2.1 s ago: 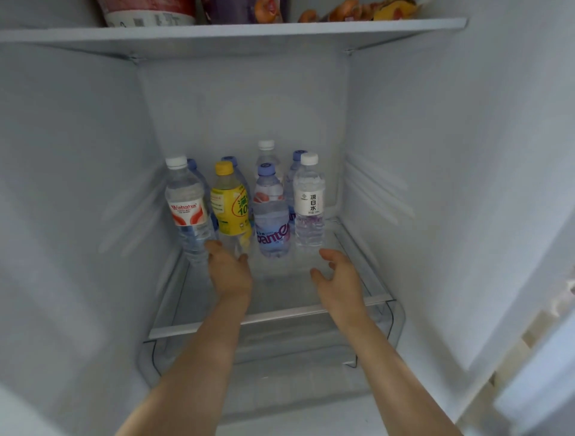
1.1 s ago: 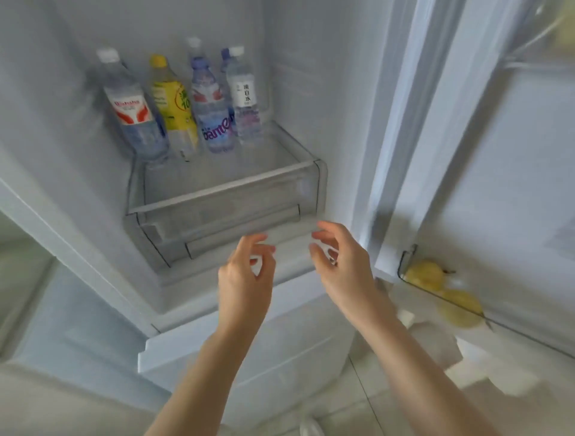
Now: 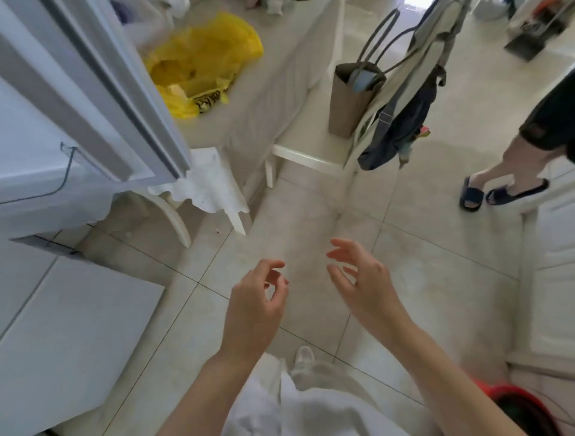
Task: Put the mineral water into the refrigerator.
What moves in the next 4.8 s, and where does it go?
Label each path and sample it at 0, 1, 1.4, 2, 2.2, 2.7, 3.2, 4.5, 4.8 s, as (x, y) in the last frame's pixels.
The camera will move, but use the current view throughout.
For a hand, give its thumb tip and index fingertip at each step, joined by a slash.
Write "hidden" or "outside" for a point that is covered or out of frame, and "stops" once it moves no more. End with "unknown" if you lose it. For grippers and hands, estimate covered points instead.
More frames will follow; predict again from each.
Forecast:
clear Wahaha water bottle with red and white label: hidden (90, 43) (90, 43) (90, 43) (90, 43) (90, 43) (92, 44) outside outside
clear Wahaha water bottle with red and white label: hidden (106, 38) (106, 38) (106, 38) (106, 38) (106, 38) (108, 39) outside outside
left hand: (282, 278)/(287, 267) (244, 96)/(245, 87) (217, 44)/(215, 35) (140, 22)/(139, 22) (106, 11)/(103, 13) (104, 50)/(84, 54) (108, 53)/(86, 56) outside outside
right hand: (330, 266)/(329, 242) (267, 81)/(265, 70) (246, 20)/(240, 12) outside outside (104, 35)/(112, 32) (103, 43)/(114, 43) outside outside

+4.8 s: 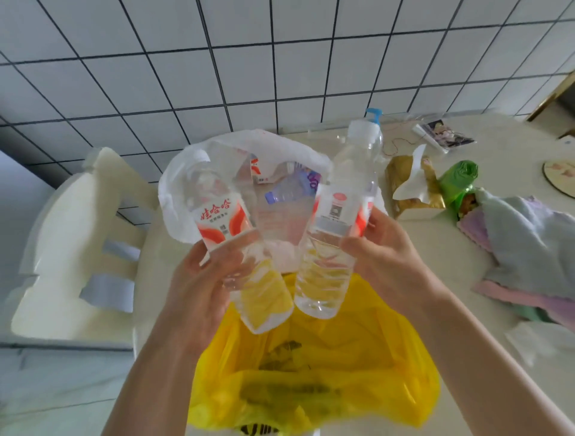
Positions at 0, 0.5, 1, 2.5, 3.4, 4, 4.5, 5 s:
clear Wahaha water bottle with red and white label: (234, 241) outside outside hidden hidden hidden hidden hidden
clear Wahaha water bottle with red and white label: (340, 220) outside outside hidden hidden hidden hidden hidden
left hand: (248, 254)/(241, 232) outside outside unknown
right hand: (337, 244)/(330, 212) outside outside unknown

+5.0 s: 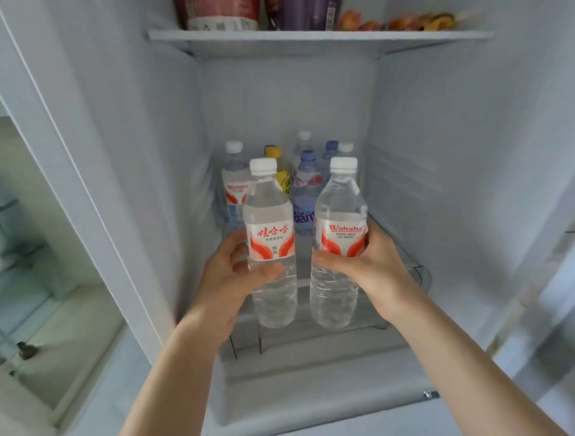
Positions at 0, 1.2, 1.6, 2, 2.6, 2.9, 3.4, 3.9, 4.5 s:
clear Wahaha water bottle with red and white label: (270, 245) (270, 215) (271, 214) (268, 217) (237, 206) (237, 207) (237, 207) (237, 207) hidden
clear Wahaha water bottle with red and white label: (339, 243) (317, 212) (316, 211) (315, 212) (274, 204) (272, 203) (271, 204) (271, 204) hidden
left hand: (290, 278)/(264, 235) (285, 237)/(262, 207) (298, 240)/(256, 207) (290, 242)/(250, 212) (257, 227)/(225, 206) (257, 229)/(223, 207) (251, 258)/(227, 230) (290, 315)/(295, 295) outside
right hand: (312, 262)/(329, 230) (296, 233)/(316, 196) (298, 250)/(321, 208) (301, 251)/(320, 212) (263, 243)/(281, 204) (259, 240)/(280, 204) (271, 246)/(282, 218) (326, 303)/(326, 284) outside

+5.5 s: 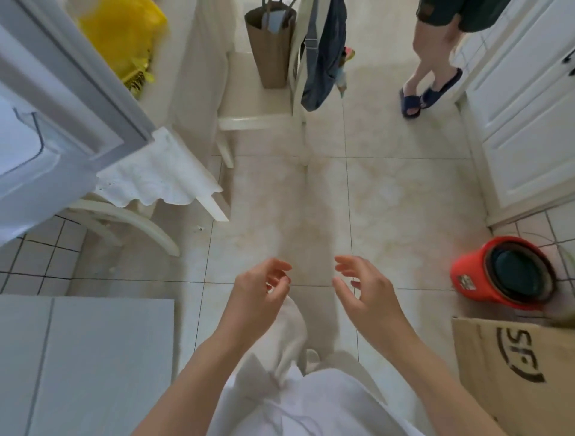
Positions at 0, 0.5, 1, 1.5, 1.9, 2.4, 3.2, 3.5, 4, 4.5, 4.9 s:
Ganten water bottle with blue cap: hidden outside outside outside outside outside outside outside outside (15, 52) (16, 55)
left hand: (285, 276)/(293, 270) (258, 116)/(265, 112) (254, 43)/(256, 38) (192, 25)/(191, 16) outside outside outside outside outside (8, 84)/outside (7, 82)/outside
right hand: (335, 277)/(333, 258) (298, 106)/(298, 95) (285, 37)/(279, 31) outside outside outside outside outside outside (9, 43)/outside (23, 38)/outside

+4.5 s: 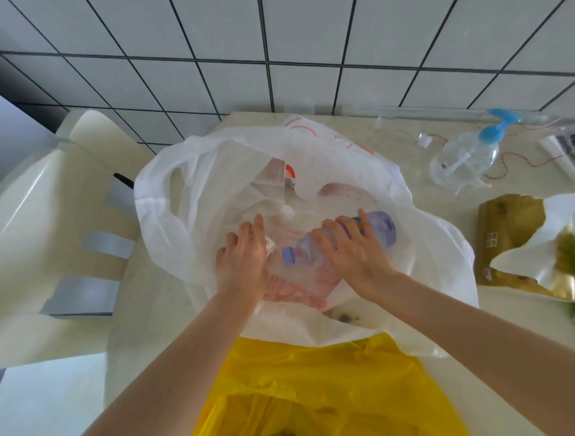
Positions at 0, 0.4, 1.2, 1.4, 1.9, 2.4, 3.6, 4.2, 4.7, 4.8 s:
clear Wahaha water bottle with red and white label: (258, 247) (251, 246) (159, 309) outside outside outside hidden hidden outside outside
Ganten water bottle with blue cap: (341, 239) (341, 238) (389, 323) outside outside outside hidden outside outside outside
left hand: (260, 263)/(253, 216) (261, 263)/(240, 233) (214, 336)/(151, 293) outside outside outside unknown
right hand: (344, 244)/(329, 231) (363, 255)/(343, 226) (346, 412)/(416, 318) outside outside outside unknown

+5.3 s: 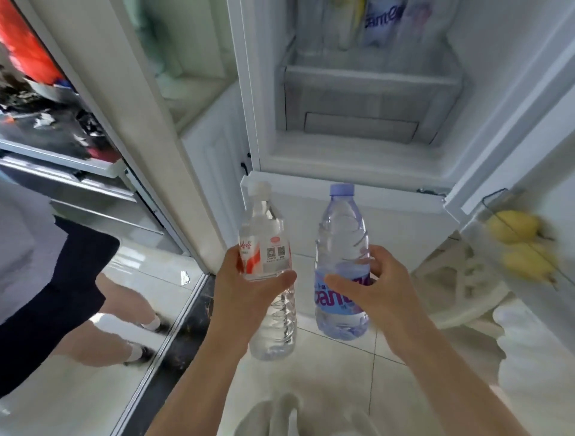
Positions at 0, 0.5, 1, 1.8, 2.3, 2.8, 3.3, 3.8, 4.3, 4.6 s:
clear Wahaha water bottle with red and white label: (267, 270) (300, 95) outside outside outside outside outside outside stops
Ganten water bottle with blue cap: (342, 263) (374, 101) outside (421, 2) stops
left hand: (293, 275)/(265, 251) (325, 120)/(301, 93) outside (398, 3)/outside (375, 48)/outside (390, 51)/outside (384, 57)/outside (379, 54)/outside (372, 81)/(379, 63) (340, 155)/(351, 142)
right hand: (327, 276)/(348, 256) (355, 125)/(381, 108) outside (396, 32)/(434, 4) (392, 55)/(430, 20) (396, 45)/(433, 10) (397, 43)/(432, 10) (401, 50)/(417, 33) (402, 84)/(410, 74) (367, 164)/(381, 149)

